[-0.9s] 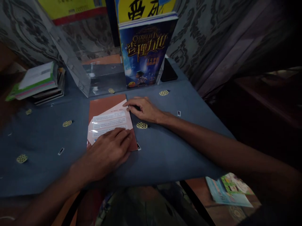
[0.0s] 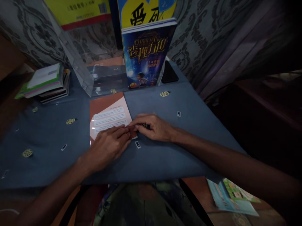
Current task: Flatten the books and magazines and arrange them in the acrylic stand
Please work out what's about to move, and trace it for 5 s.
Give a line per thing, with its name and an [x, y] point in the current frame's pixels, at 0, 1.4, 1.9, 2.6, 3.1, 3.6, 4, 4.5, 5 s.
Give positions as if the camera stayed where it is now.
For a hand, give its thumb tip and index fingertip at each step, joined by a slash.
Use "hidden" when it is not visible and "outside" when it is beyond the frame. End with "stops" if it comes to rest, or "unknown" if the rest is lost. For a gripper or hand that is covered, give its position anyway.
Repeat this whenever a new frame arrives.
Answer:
red-brown picture puzzle book: [111, 119] [108, 122] [108, 122] [110, 123] [111, 123] [116, 123] [115, 124] stops
left hand: [130, 139]/[134, 135] [101, 156]/[106, 147] [95, 143]/[99, 138] [92, 113]/[96, 109] [93, 107]/[97, 106] [93, 107]/[97, 106] [94, 107]/[97, 105] [94, 106]/[98, 104] [105, 104]/[107, 99]
right hand: [136, 125]/[128, 129] [137, 135]/[127, 138] [136, 137]/[126, 140] [136, 137]/[125, 140] [133, 133]/[123, 137] [101, 117]/[97, 107] [108, 112]/[109, 99] [120, 97]/[115, 92] [119, 93]/[115, 88]

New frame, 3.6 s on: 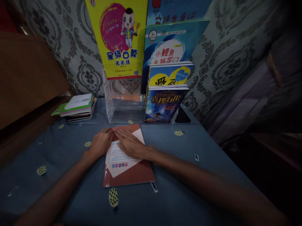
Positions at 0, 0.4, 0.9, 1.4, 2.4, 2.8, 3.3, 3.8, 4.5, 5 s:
left hand: [111, 133]/[115, 132] [112, 133]/[114, 132] [113, 133]/[115, 131] [123, 133]/[124, 128] [135, 139]/[142, 134] [135, 139]/[142, 134] [134, 142]/[143, 137] [137, 151]/[146, 147] [135, 151]/[145, 147] [136, 159]/[147, 156]
right hand: [118, 145]/[115, 134] [124, 141]/[126, 128] [138, 129]/[133, 123] [139, 126]/[134, 120] [139, 126]/[133, 121] [139, 127]/[133, 122] [139, 127]/[133, 124] [139, 131]/[132, 126] [152, 164]/[141, 153] [155, 186]/[144, 174]

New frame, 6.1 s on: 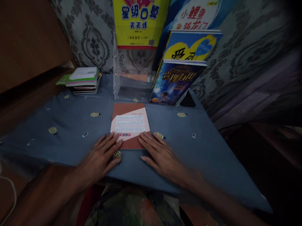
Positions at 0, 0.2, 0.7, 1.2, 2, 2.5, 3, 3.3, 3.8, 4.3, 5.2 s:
red-brown picture puzzle book: [131, 125] [130, 127] [137, 154] [147, 143] [134, 115] [135, 127] [135, 128] [135, 128] [135, 130] [134, 129] [136, 125]
left hand: [119, 158]/[124, 140] [121, 168]/[125, 144] [108, 189]/[124, 180] [116, 152]/[126, 136] [119, 103]/[122, 101] [121, 117]/[122, 114] [121, 115]/[122, 113] [124, 111]/[126, 108] [125, 111]/[126, 108] [140, 115]/[139, 108] [148, 152]/[161, 149]
right hand: [140, 158]/[134, 139] [147, 160]/[142, 139] [165, 191]/[152, 180] [167, 151]/[161, 137] [152, 115]/[152, 121] [146, 123]/[150, 126] [150, 124]/[149, 117] [130, 116]/[124, 110] [149, 112]/[142, 107] [151, 107]/[145, 103] [150, 110]/[144, 105]

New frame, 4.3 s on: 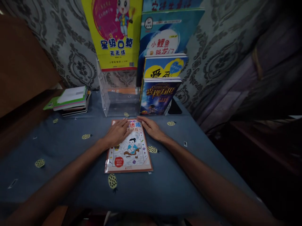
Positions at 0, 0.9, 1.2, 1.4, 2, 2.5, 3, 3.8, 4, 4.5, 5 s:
red-brown picture puzzle book: [128, 146] [129, 143] [128, 144] [129, 144] [128, 146] [128, 146] [128, 145] [128, 146] [129, 146] [131, 145] [115, 147]
left hand: [132, 131]/[131, 123] [143, 172]/[156, 167] [144, 175]/[154, 170] [143, 175]/[149, 165] [141, 168]/[145, 163] [115, 135]/[114, 126] [115, 125]/[117, 124] [118, 117]/[124, 120] [120, 120]/[123, 119] [119, 120]/[120, 120] [121, 121]/[124, 119]
right hand: [141, 122]/[136, 117] [141, 125]/[134, 120] [139, 127]/[133, 123] [139, 131]/[132, 128] [145, 158]/[135, 147] [139, 153]/[136, 140] [131, 144]/[132, 130] [134, 135]/[132, 126] [135, 135]/[133, 131] [138, 132]/[136, 129] [140, 135]/[139, 130]

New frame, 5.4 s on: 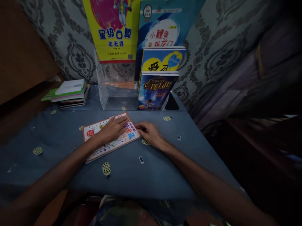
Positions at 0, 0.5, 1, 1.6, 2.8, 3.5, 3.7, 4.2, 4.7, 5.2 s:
red-brown picture puzzle book: [111, 136] [110, 135] [110, 135] [110, 135] [118, 138] [113, 141] [114, 139] [114, 141] [115, 138] [117, 135]
left hand: [126, 129]/[130, 122] [133, 140]/[131, 137] [131, 138]/[130, 138] [123, 132]/[123, 129] [122, 137]/[122, 130] [118, 165]/[122, 155] [124, 162]/[127, 158] [119, 157]/[124, 152] [106, 127]/[107, 119] [105, 119]/[106, 120]
right hand: [138, 130]/[133, 127] [140, 124]/[136, 118] [138, 125]/[134, 121] [136, 140]/[130, 129] [134, 139]/[132, 139] [129, 158]/[122, 157] [131, 153]/[125, 152] [128, 157]/[125, 153] [126, 149]/[126, 131] [130, 143]/[128, 126]

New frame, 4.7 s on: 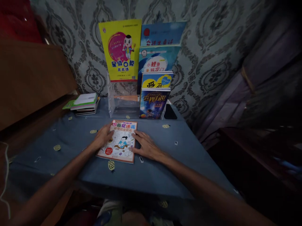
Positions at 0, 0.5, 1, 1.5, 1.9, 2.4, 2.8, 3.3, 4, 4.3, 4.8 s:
red-brown picture puzzle book: [120, 141] [122, 138] [123, 136] [116, 127] [119, 120] [117, 49] [120, 62] [122, 70] [121, 71] stops
left hand: [113, 130]/[114, 125] [113, 124]/[113, 125] [114, 110]/[118, 115] [108, 120]/[114, 110] [109, 121]/[115, 110] [107, 61]/[105, 53] [110, 67]/[111, 61] [110, 65]/[110, 61] [109, 65]/[109, 65] [109, 65]/[108, 66] [109, 67]/[108, 68]
right hand: [129, 150]/[130, 135] [132, 145]/[132, 131] [133, 123]/[130, 123] [120, 121]/[123, 107] [128, 118]/[125, 111] [131, 57]/[131, 46] [133, 61]/[133, 53] unknown

